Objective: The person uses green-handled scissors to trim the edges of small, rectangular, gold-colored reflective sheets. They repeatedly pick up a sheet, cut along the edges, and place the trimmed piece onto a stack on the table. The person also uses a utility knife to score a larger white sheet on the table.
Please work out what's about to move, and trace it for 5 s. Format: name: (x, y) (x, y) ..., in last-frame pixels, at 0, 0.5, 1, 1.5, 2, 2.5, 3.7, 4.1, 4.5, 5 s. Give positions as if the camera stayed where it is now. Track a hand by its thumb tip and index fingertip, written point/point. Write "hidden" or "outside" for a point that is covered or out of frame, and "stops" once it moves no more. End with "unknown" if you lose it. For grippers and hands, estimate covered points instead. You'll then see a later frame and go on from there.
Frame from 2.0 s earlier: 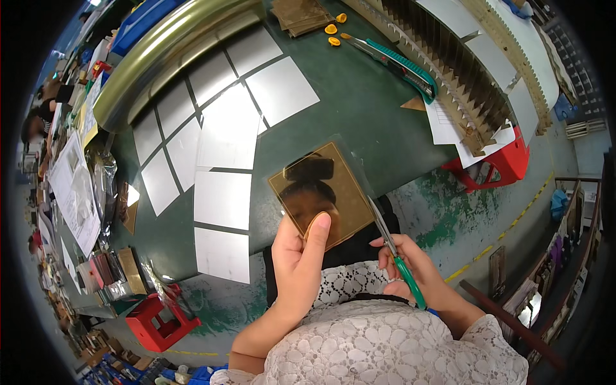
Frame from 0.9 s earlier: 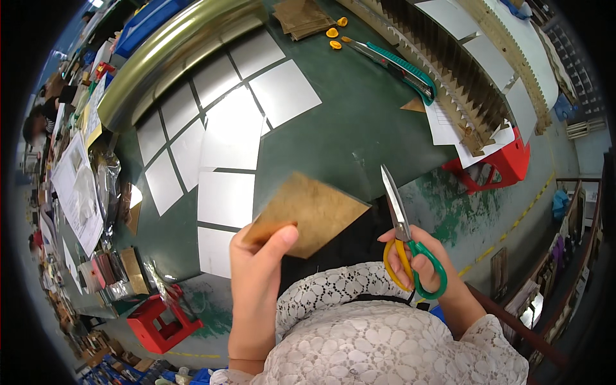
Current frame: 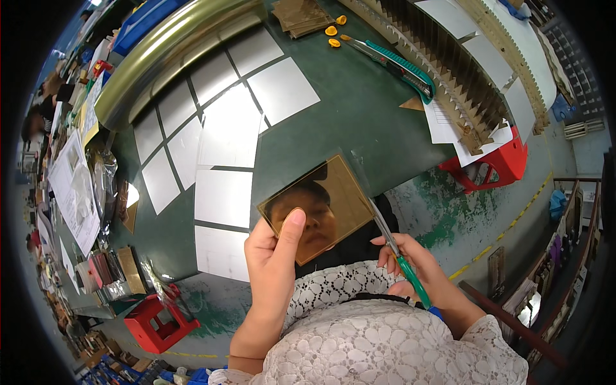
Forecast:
scissors with green and yellow handles: (395, 250) (396, 249) (394, 242) (393, 225) (399, 247) (391, 254) (393, 251) (391, 231) (399, 215) (383, 231)
gold mirror sheet with white back: (316, 209) (319, 210) (322, 207) (327, 227) (309, 218) (313, 205) (319, 207) (341, 210) (253, 226) (134, 270)
left hand: (295, 214)/(303, 202) (299, 214)/(309, 208) (306, 211)/(315, 201) (321, 238)/(316, 220) (285, 201)/(296, 188) (299, 209)/(293, 180) (309, 212)/(301, 182) (330, 206)/(330, 190) (225, 231)/(216, 216) (112, 278)/(106, 273)
right hand: (379, 297)/(377, 242) (379, 292)/(379, 241) (380, 283)/(380, 243) (399, 236)/(378, 233) (404, 286)/(380, 245) (379, 304)/(372, 248) (379, 298)/(377, 246) (380, 262)/(380, 235) (426, 217)/(384, 225) (409, 254)/(373, 232)

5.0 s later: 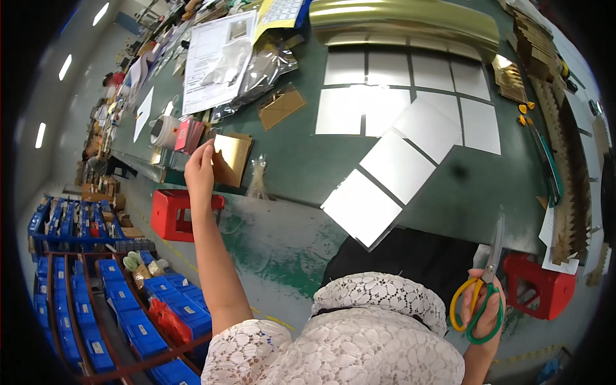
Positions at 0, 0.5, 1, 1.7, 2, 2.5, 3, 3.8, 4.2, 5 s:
scissors with green and yellow handles: (489, 272) (442, 286) (413, 272) (406, 263) (394, 251) (374, 233) (473, 240) (484, 294) (479, 294) (478, 291)
gold mirror sheet with white back: (362, 207) (362, 207) (344, 219) (340, 221) (339, 218) (334, 235) (416, 238) (487, 211) (487, 220) (484, 221)
gold mirror sheet with white back: (398, 167) (398, 166) (385, 184) (384, 188) stops
gold mirror sheet with white back: (427, 129) (430, 128) (423, 151) (423, 157) stops
left hand: (206, 148)/(201, 140) (357, 225)/(366, 231) (339, 236)/(348, 240) (336, 245)/(341, 248) (333, 243)/(337, 248) (325, 259)/(333, 262) (386, 232)/(415, 222) (467, 214)/(468, 211) (468, 226)/(468, 221) (467, 227)/(465, 227)
right hand: (502, 296)/(474, 271) (426, 316)/(431, 281) (402, 309)/(406, 273) (393, 298)/(397, 266) (383, 282)/(384, 258) (365, 251)/(362, 246) (445, 263)/(456, 224) (465, 328)/(474, 278) (448, 326)/(472, 280) (453, 314)/(468, 282)

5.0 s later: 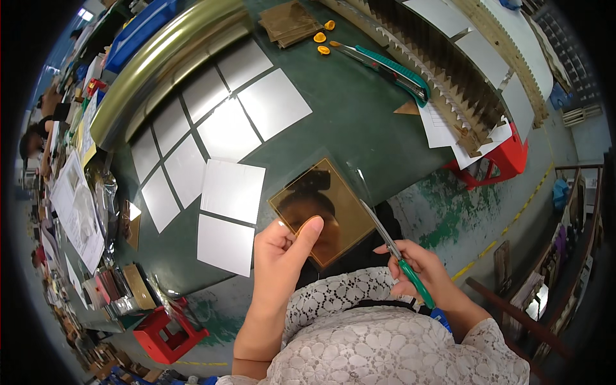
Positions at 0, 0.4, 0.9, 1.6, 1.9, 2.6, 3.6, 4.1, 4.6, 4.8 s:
scissors with green and yellow handles: (397, 253) (387, 227) (395, 240) (392, 256) (391, 253) (395, 251) (391, 242) (391, 251) (388, 256) (387, 258)
gold mirror sheet with white back: (322, 212) (351, 254) (315, 249) (302, 215) (310, 217) (316, 213) (327, 251) (318, 230) (295, 216) (303, 219)
left hand: (318, 221)/(320, 220) (342, 258)/(348, 253) (297, 258)/(294, 241) (287, 231)/(279, 202) (298, 231)/(292, 208) (304, 229)/(297, 206) (307, 237)/(310, 224) (294, 234)/(306, 209) (277, 224)/(282, 202) (284, 226)/(289, 201)
right hand: (383, 294)/(380, 251) (386, 247)/(375, 238) (404, 258)/(378, 245) (381, 303)/(375, 247) (381, 303)/(375, 244) (381, 293)/(378, 246) (401, 257)/(379, 242) (401, 271)/(377, 248) (381, 300)/(372, 245) (376, 304)/(369, 248)

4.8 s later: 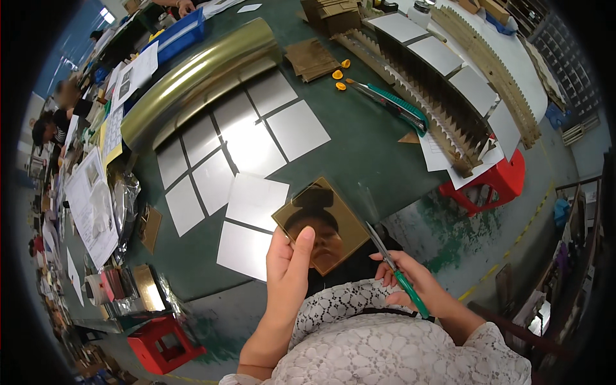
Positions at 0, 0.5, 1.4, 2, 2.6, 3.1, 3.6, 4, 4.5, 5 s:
scissors with green and yellow handles: (392, 264) (392, 261) (391, 239) (402, 253) (399, 259) (397, 264) (398, 264) (400, 264) (399, 258) (397, 244)
gold mirror sheet with white back: (321, 226) (325, 225) (353, 262) (327, 252) (341, 245) (329, 235) (331, 236) (332, 236) (336, 232) (341, 248)
left hand: (305, 230)/(309, 211) (311, 229)/(313, 208) (349, 272)/(350, 242) (317, 260)/(314, 247) (304, 225)/(326, 220) (305, 230)/(311, 211) (308, 232)/(315, 213) (309, 229)/(315, 212) (312, 228)/(319, 216) (321, 238)/(328, 235)
right hand: (382, 305)/(375, 257) (385, 303)/(377, 255) (393, 251)/(381, 250) (410, 282)/(388, 253) (403, 290)/(383, 259) (387, 305)/(382, 262) (387, 303)/(383, 260) (387, 302)/(383, 260) (388, 292)/(387, 260) (402, 252)/(387, 253)

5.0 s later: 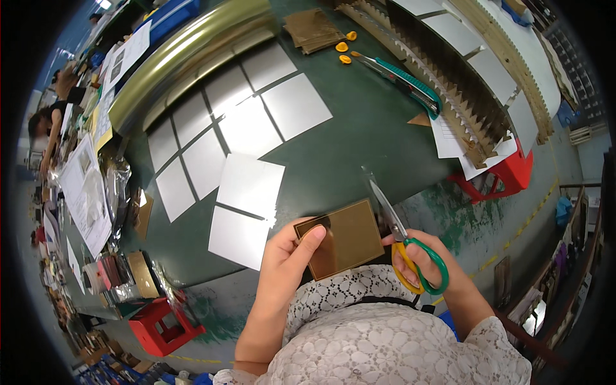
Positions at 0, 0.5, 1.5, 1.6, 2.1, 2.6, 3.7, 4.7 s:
scissors with green and yellow handles: (400, 236) (403, 247) (401, 261) (399, 263) (396, 263) (397, 263) (400, 260) (406, 236)
gold mirror sheet with white back: (340, 239) (330, 247) (314, 221) (316, 216) (320, 216) (324, 217) (327, 217) (255, 234)
left hand: (318, 228)/(327, 224) (312, 257)/(300, 227) (304, 218)/(303, 202) (307, 217)/(305, 200) (312, 222)/(309, 202) (317, 224)/(313, 206) (321, 221)/(318, 204) (242, 240)/(237, 224)
right hand: (406, 246)/(389, 245) (406, 271)/(388, 251) (395, 302)/(385, 255) (391, 304)/(382, 255) (382, 304)/(379, 257) (383, 304)/(380, 256) (385, 300)/(384, 258) (430, 238)/(388, 244)

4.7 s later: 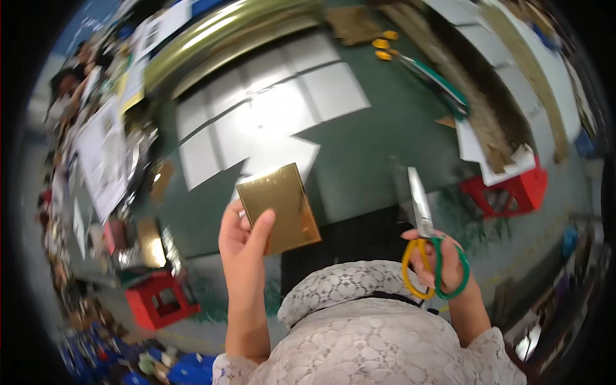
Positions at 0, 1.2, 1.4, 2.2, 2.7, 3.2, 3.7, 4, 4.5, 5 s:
scissors with green and yellow handles: (426, 231) (386, 249) (379, 258) (363, 267) (340, 262) (338, 260) (313, 251) (303, 251) (292, 248) (312, 259)
gold mirror sheet with white back: (278, 210) (149, 242) stops
gold mirror sheet with white back: (259, 211) (259, 211) (257, 210) (258, 236) (254, 243) (255, 243) (257, 243) (259, 248) (247, 255) (207, 224)
gold mirror sheet with white back: (286, 154) (286, 154) (278, 161) (281, 188) (280, 198) (282, 197) (287, 200) (291, 204) (293, 202) (299, 198)
left hand: (267, 212)/(262, 197) (274, 246)/(290, 245) (273, 237)/(295, 239) (262, 253)/(269, 247) (256, 261)/(264, 257) (257, 259)/(263, 259) (255, 260)/(263, 256) (254, 265)/(264, 259) (241, 272)/(247, 263) (269, 246)/(247, 202)
right hand: (450, 235)/(408, 238) (395, 271)/(375, 250) (378, 284)/(370, 258) (369, 303)/(355, 271) (344, 298)/(332, 265) (339, 297)/(332, 268) (312, 281)/(306, 262) (297, 265)/(308, 272) (293, 261)/(290, 261) (322, 284)/(297, 237)

